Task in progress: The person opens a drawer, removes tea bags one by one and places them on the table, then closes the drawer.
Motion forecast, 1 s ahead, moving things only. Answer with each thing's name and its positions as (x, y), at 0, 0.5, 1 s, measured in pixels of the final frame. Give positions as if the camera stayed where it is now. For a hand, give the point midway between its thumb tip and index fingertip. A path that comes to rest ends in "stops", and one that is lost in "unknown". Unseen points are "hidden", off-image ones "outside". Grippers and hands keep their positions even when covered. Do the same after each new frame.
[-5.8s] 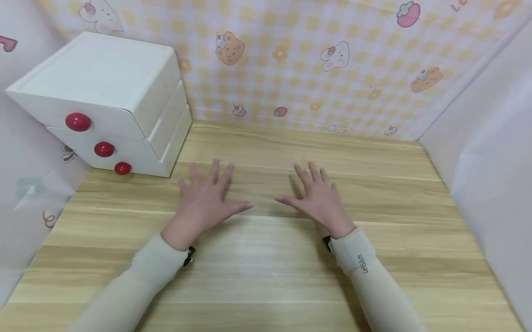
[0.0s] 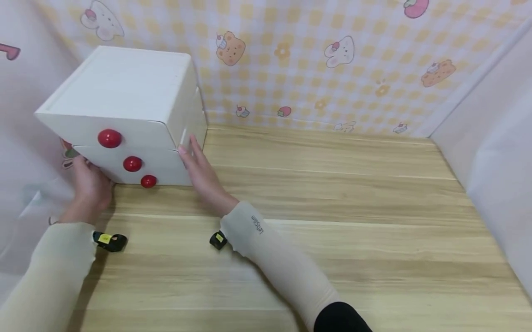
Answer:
white three-drawer cabinet: (135, 115) (160, 121) (193, 125)
white drawer with red knob: (110, 134) (145, 141) (187, 146)
white drawer with red knob: (132, 160) (162, 168) (196, 172)
right hand: (182, 137) (210, 144) (241, 150)

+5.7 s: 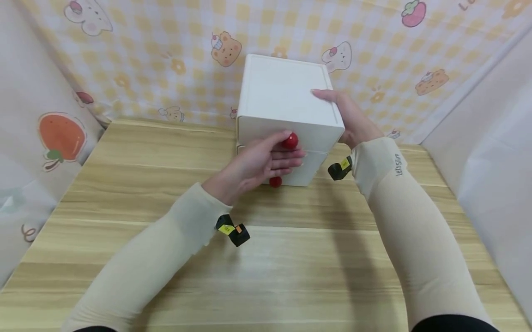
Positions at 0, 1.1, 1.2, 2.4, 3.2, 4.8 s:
white drawer with red knob: (289, 136) (291, 157) (290, 159) (292, 172) stops
red and black tea bag: hidden (275, 142) (275, 142) (275, 142) (278, 164) (276, 149)
left hand: (292, 137) (293, 172) (293, 176) (297, 256) (267, 174) (273, 156)

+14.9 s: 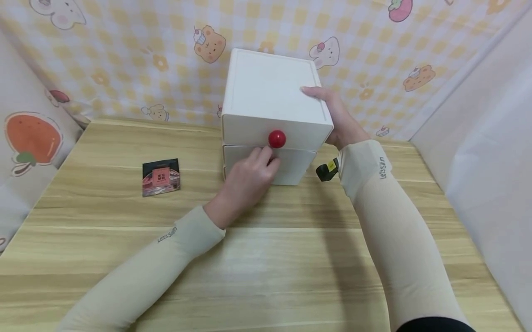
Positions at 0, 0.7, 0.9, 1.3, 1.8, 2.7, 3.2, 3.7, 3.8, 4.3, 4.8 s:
white drawer with red knob: (272, 161) (269, 168) (270, 171) (269, 179) (269, 188) stops
tan and black tea bag: hidden (245, 158) (245, 158) (245, 158) (245, 158) (245, 158) (250, 181) (250, 181) (251, 181) (256, 179) (260, 178)
left hand: (267, 161) (268, 179) (267, 186) (266, 200) (269, 219) (264, 201) (252, 200) (248, 193) (248, 191) (251, 188) (253, 182)

